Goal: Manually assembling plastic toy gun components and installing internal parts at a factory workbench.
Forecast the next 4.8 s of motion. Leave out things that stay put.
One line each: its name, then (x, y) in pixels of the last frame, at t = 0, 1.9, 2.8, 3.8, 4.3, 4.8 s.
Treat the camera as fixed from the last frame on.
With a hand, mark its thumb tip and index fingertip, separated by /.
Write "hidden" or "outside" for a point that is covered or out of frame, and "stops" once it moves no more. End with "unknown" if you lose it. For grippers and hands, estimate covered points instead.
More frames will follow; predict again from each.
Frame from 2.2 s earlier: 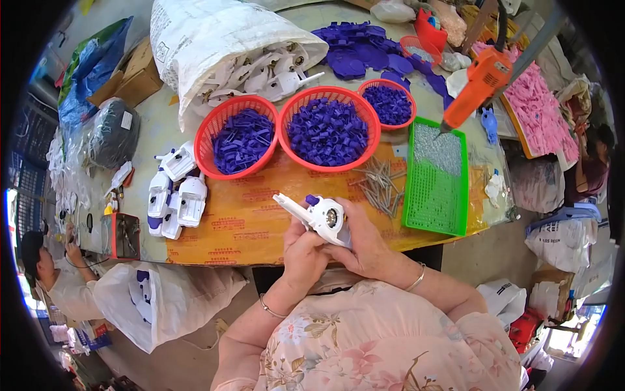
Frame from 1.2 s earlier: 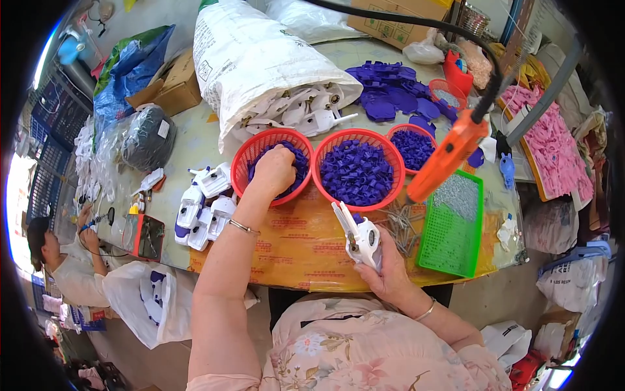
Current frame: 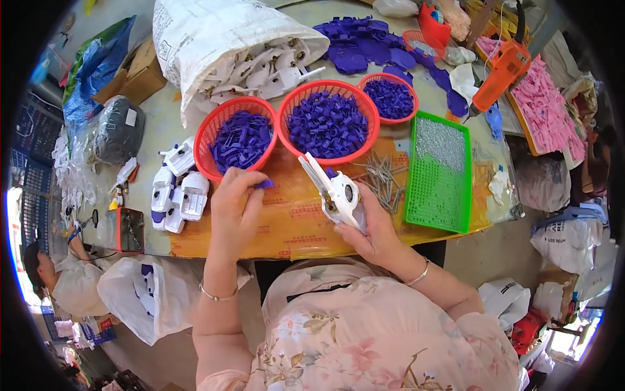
white plastic toy body with antenna: (342, 198) (335, 206) (339, 212) (333, 219) (329, 222) (328, 223)
small purple side button: (264, 184) (316, 217) (319, 223) (316, 231) hidden hidden
left hand: (252, 192)/(262, 182) (320, 221)/(313, 213) (326, 227)/(307, 211) (326, 239)/(323, 195) (324, 242)/(322, 196) (329, 239)/(321, 198)
right hand: (341, 228)/(351, 185) (332, 237)/(348, 190) (334, 243)/(349, 193) (338, 242)/(349, 196) (338, 246)/(348, 199) (339, 246)/(346, 201)

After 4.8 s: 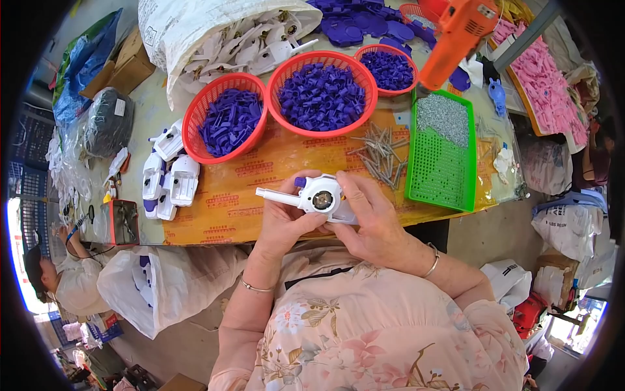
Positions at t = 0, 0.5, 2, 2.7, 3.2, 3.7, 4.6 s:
white plastic toy body with antenna: (324, 199) (323, 198) (324, 208) (322, 201) (309, 212) (318, 190) (320, 203)
left hand: (327, 216)/(316, 173) (325, 213)/(319, 177) (328, 225)/(317, 180) (315, 219)/(305, 175) (300, 237)/(287, 185) (303, 202)/(302, 177) (306, 224)/(302, 197)
right hand: (337, 224)/(343, 174) (335, 224)/(342, 175) (353, 199)/(343, 188) (357, 193)/(351, 171) (352, 216)/(342, 209) (357, 180)/(343, 189) (341, 224)/(346, 167)

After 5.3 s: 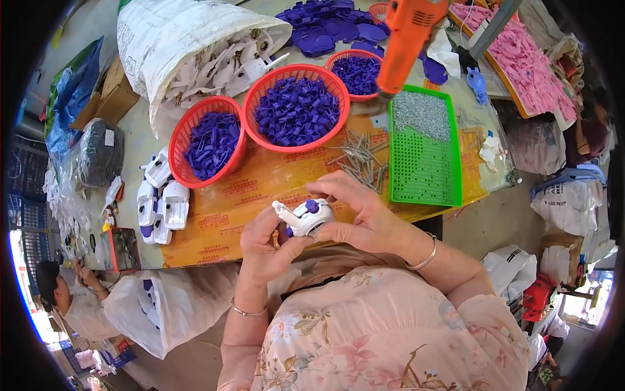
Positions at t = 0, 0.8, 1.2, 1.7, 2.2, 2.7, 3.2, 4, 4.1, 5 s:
white plastic toy body with antenna: (309, 217) (319, 216) (321, 221) (327, 221) (315, 207) (314, 228) (312, 234) (305, 205) (304, 206) (297, 214)
small purple side button: (289, 231) (305, 229) (311, 234) (318, 209) (302, 188) (289, 224) (288, 224) (287, 224) (286, 224) (273, 221)
left hand: (307, 237)/(300, 213) (321, 234)/(311, 211) (323, 237)/(315, 219) (332, 254)/(319, 221) (312, 240)/(312, 221) (305, 255)/(294, 215) (285, 239)/(283, 224) (270, 196)/(277, 187) (270, 196)/(277, 188) (250, 176)/(257, 177)
right hand: (319, 231)/(310, 197) (333, 229)/(318, 199) (327, 238)/(315, 210) (333, 209)/(328, 196) (332, 195)/(323, 185) (327, 232)/(321, 208) (332, 249)/(322, 214) (329, 210)/(318, 208) (328, 209)/(317, 207) (313, 242)/(317, 231)

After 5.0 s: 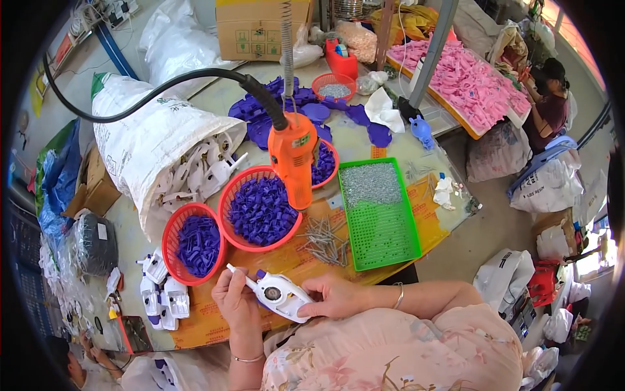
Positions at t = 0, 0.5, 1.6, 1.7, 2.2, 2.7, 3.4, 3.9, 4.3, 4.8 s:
white plastic toy body with antenna: (280, 295) (287, 292) (288, 313) (290, 315) (292, 316) (299, 321) (306, 327) (306, 332) (281, 313) (278, 286)
small purple side button: (262, 304) (267, 293) (269, 312) (270, 313) (272, 314) (280, 319) hidden hidden (262, 318) (259, 280)
small purple antenna cap: hidden hidden hidden hidden hidden (271, 271) hidden hidden (237, 274) (225, 242)
left hand: (236, 271)/(242, 271) (257, 264)/(257, 256) (262, 278)/(266, 277) (263, 279)/(267, 278) (267, 278)/(275, 273) (279, 283)/(287, 281) (291, 288)/(283, 278) (290, 291)/(269, 267) (247, 278)/(240, 262) (226, 284)/(235, 266)
right hand: (299, 315)/(300, 305) (310, 304)/(307, 290) (295, 166)/(293, 160) (296, 171)/(293, 165) (286, 178)/(279, 175) (277, 270)/(273, 269) (284, 283)/(284, 285) (281, 285)/(280, 288) (298, 297)/(290, 287) (296, 288)/(281, 294)

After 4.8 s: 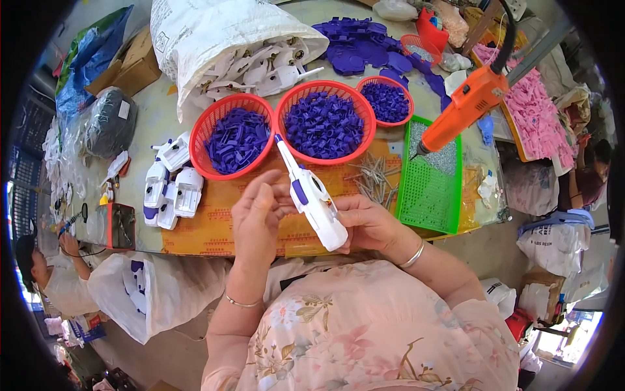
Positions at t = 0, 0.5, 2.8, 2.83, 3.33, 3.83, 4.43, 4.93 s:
white plastic toy body with antenna: (318, 206) (292, 211) (297, 219) (296, 219) (303, 218) (315, 217) (317, 212) (310, 208)
small purple side button: (300, 193) hidden hidden hidden (280, 229) (294, 227) hidden hidden
small purple antenna cap: (278, 138) (247, 160) (257, 162) (254, 162) (241, 182) (257, 182) (262, 185) (238, 204)
purple plastic faceplate: hidden hidden (316, 207) (317, 207) (335, 197) (322, 213) (322, 215) (309, 216)
left hand: (263, 184)/(278, 169) (287, 205)/(287, 179) (294, 209)/(300, 188) (292, 209)/(298, 188) (277, 196)/(294, 181) (282, 191)/(307, 185) (306, 200)/(312, 181) (312, 231)/(302, 183)
right hand: (339, 214)/(317, 217) (317, 218)/(314, 211) (324, 211)/(313, 164) (326, 218)/(315, 163) (352, 181)/(341, 173) (322, 231)/(320, 194) (319, 233)/(322, 192) (326, 232)/(325, 207)

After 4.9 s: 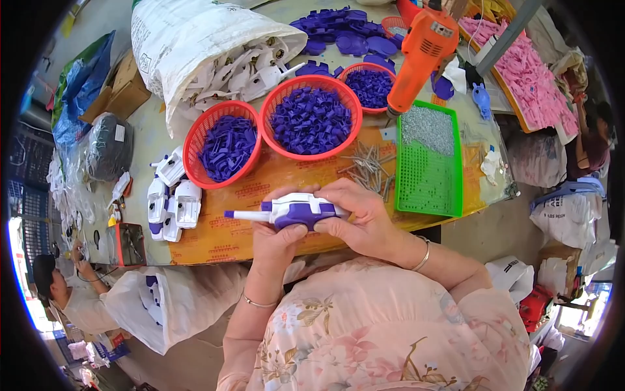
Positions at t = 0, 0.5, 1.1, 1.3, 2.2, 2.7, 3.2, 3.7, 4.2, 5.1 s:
white plastic toy body with antenna: (301, 209) (302, 218) (328, 197) (335, 197) (331, 208) (325, 211) (331, 209) (337, 226) (334, 221) (155, 183)
small purple antenna cap: (229, 214) (223, 227) (363, 127) (385, 144) (368, 142) (351, 160) (381, 139) (318, 178) (313, 172) hidden
purple plastic faceplate: (301, 218) (301, 225) (334, 199) (337, 202) (334, 204) (330, 203) (336, 212) (345, 233) (342, 224) hidden
left hand: (305, 233)/(291, 185) (306, 244)/(292, 199) (330, 227)/(319, 200) (327, 226)/(322, 205) (316, 239)/(312, 211) (300, 234)/(310, 221) (297, 235)/(306, 220) (325, 241)/(325, 218) (323, 232)/(324, 212) (165, 193)/(151, 186)
right hand: (319, 232)/(316, 206) (325, 238)/(321, 200) (352, 188)/(344, 175) (351, 200)/(341, 171) (351, 193)/(342, 183) (349, 184)/(331, 186) (358, 208)/(336, 177) (353, 217)/(334, 194) (345, 211)/(334, 190) (329, 222)/(327, 219)

